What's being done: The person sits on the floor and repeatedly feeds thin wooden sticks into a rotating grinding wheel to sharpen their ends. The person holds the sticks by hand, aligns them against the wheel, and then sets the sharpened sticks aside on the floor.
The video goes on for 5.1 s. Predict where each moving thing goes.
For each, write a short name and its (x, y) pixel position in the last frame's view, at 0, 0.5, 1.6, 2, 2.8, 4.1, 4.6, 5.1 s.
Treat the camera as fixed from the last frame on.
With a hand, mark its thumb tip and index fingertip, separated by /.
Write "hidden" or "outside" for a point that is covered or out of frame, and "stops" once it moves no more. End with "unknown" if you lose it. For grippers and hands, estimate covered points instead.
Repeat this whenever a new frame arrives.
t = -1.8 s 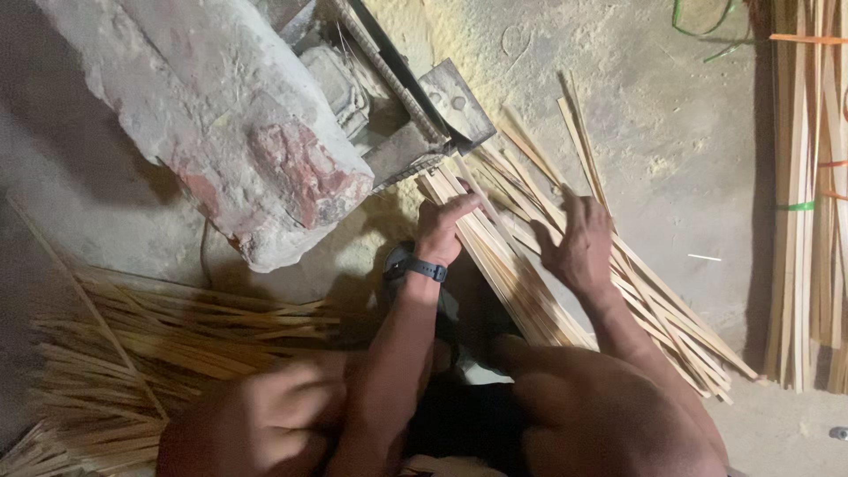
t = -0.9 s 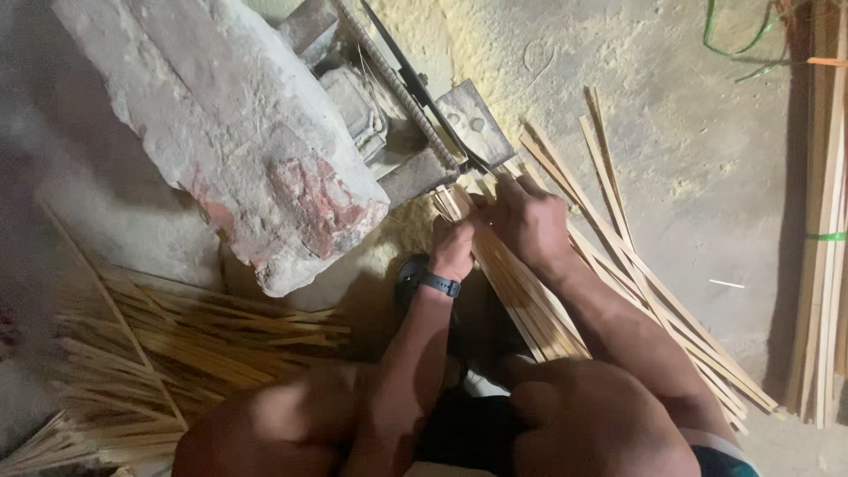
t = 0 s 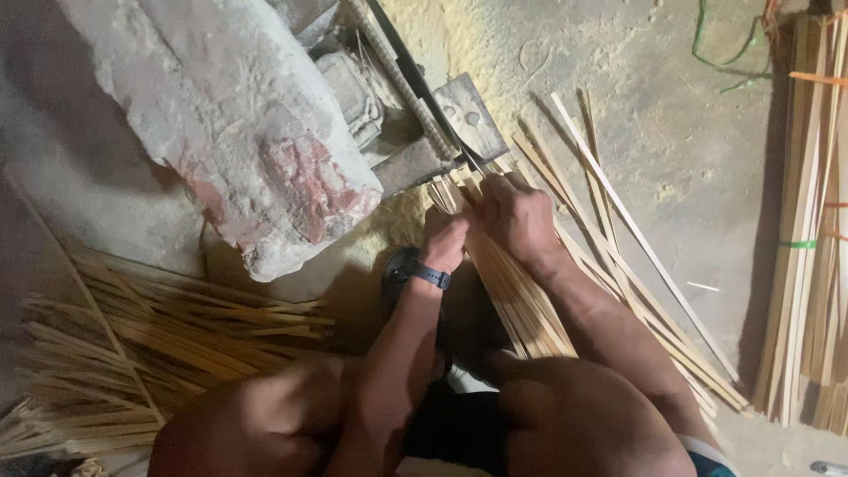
left hand: (472, 213)/(479, 212) (485, 216)/(490, 212) (474, 213)/(480, 204) (480, 215)/(476, 194) (480, 223)/(481, 199) (475, 222)/(491, 213) (479, 213)/(484, 206) (472, 212)/(480, 201)
right hand: (479, 194)/(493, 202) (522, 231)/(514, 233) (514, 212)/(509, 214) (506, 216)/(508, 218) (520, 223)/(516, 220) (520, 218)/(515, 230) (546, 228)/(543, 217) (497, 209)/(500, 205)

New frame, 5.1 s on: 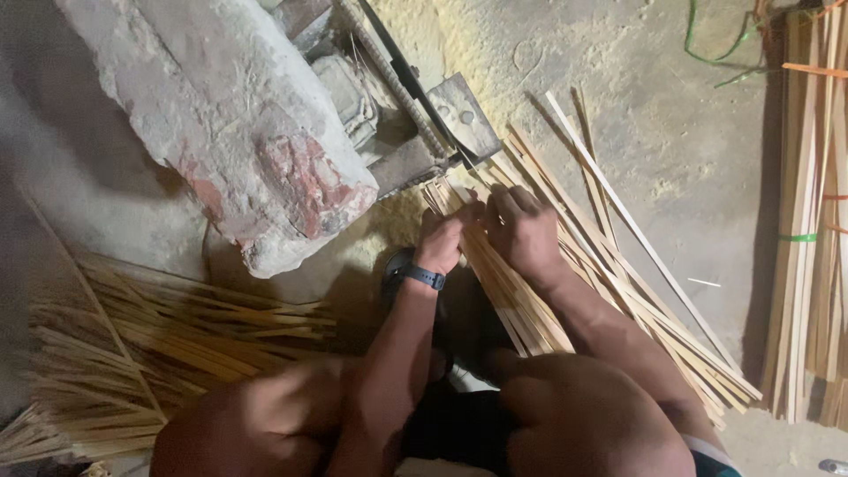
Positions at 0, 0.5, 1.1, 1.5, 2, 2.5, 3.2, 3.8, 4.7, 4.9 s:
left hand: (468, 211)/(476, 200) (483, 208)/(481, 222) (480, 214)/(475, 219) (483, 217)/(487, 216) (461, 226)/(479, 203) (466, 204)/(475, 201) (471, 214)/(474, 213) (479, 213)/(486, 201) (476, 213)/(477, 209) (480, 207)/(480, 210)
right hand: (490, 206)/(494, 202) (520, 248)/(518, 233) (518, 213)/(510, 212) (517, 249)/(514, 241) (515, 217)/(509, 208) (482, 194)/(484, 181) (478, 201)/(489, 202) (525, 242)/(515, 241) (526, 233)/(534, 212) (516, 231)/(509, 224)

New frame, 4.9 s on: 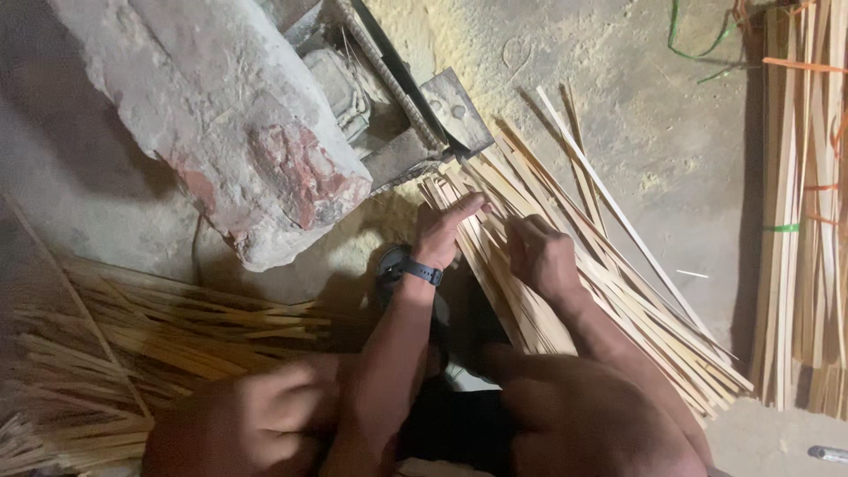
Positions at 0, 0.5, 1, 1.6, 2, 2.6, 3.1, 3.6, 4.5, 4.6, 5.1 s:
left hand: (475, 202)/(475, 205) (463, 202)/(471, 201) (462, 212)/(468, 216) (478, 206)/(480, 196) (460, 212)/(467, 213) (471, 209)/(483, 207) (459, 205)/(468, 196) (475, 202)/(475, 203) (478, 200)/(478, 199) (476, 200)/(474, 211) (459, 205)/(468, 199)
right hand: (511, 223)/(504, 216) (492, 194)/(487, 196) (485, 192)/(485, 185) (507, 231)/(500, 232) (466, 179)/(480, 180) (506, 249)/(506, 237) (488, 184)/(489, 190) (509, 237)/(515, 225) (501, 238)/(500, 233) (498, 214)/(496, 213) (498, 201)/(494, 199)

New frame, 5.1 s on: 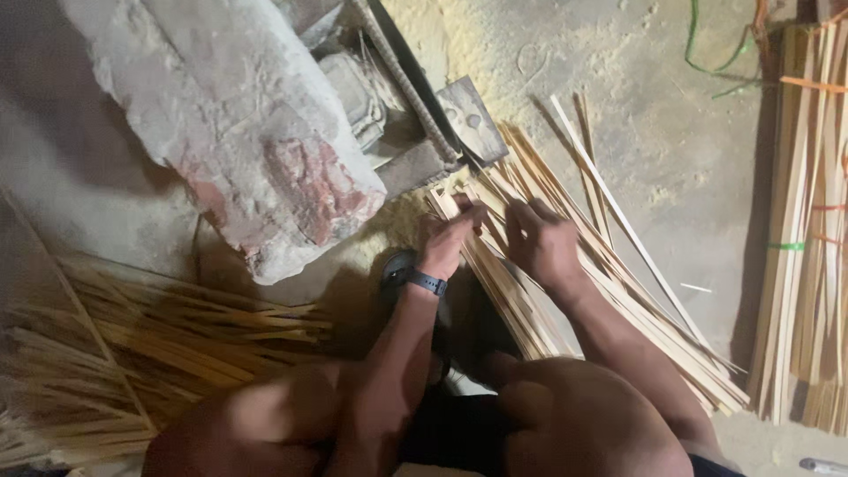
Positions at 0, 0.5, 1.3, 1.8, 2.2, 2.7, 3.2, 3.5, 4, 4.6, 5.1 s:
left hand: (471, 215)/(480, 208) (484, 209)/(484, 208) (491, 210)/(490, 219) (468, 229)/(477, 224) (485, 220)/(484, 219) (470, 215)/(476, 216) (471, 215)/(476, 211) (476, 217)/(480, 210) (476, 220)/(479, 229) (482, 219)/(495, 214) (482, 210)/(484, 210)
right hand: (514, 217)/(510, 215) (531, 226)/(525, 212) (537, 229)/(541, 217) (487, 204)/(493, 201) (532, 248)/(527, 231) (482, 191)/(493, 198) (498, 190)/(509, 197) (497, 199)/(512, 201) (516, 208)/(513, 221) (518, 253)/(517, 236) (521, 234)/(513, 227)

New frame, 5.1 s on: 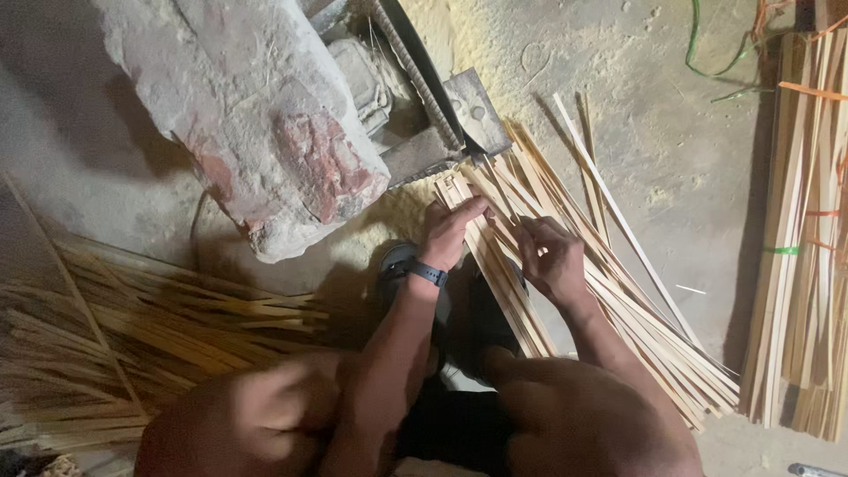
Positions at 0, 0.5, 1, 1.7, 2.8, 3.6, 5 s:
left hand: (480, 202)/(483, 203) (464, 209)/(474, 198) (476, 203)/(484, 200) (474, 204)/(475, 204) (490, 202)/(490, 199) stops
right hand: (520, 226)/(511, 218) (514, 204)/(510, 202) (519, 211)/(517, 202) (481, 191)/(487, 192) (519, 227)/(512, 233) (519, 233)/(515, 228) (518, 209)/(518, 203)

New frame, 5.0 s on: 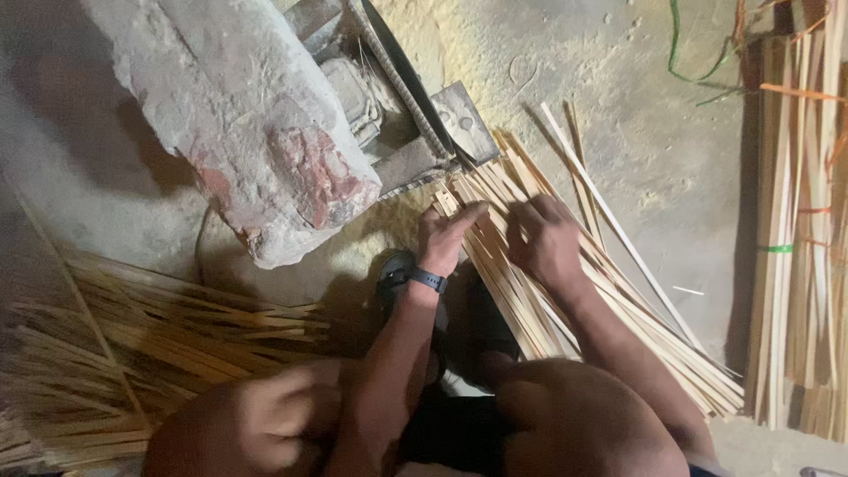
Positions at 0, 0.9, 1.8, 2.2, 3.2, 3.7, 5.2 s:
left hand: (479, 213)/(472, 210) (479, 215)/(482, 211) (476, 211)/(481, 208) (463, 217)/(461, 217) (464, 210)/(472, 199) (477, 209)/(489, 205) (469, 220)/(478, 211)
right hand: (509, 213)/(509, 207) (519, 237)/(521, 217) (521, 236)/(514, 219) (482, 201)/(480, 179) (477, 192)/(480, 187) (510, 240)/(505, 236) (482, 193)/(486, 201)

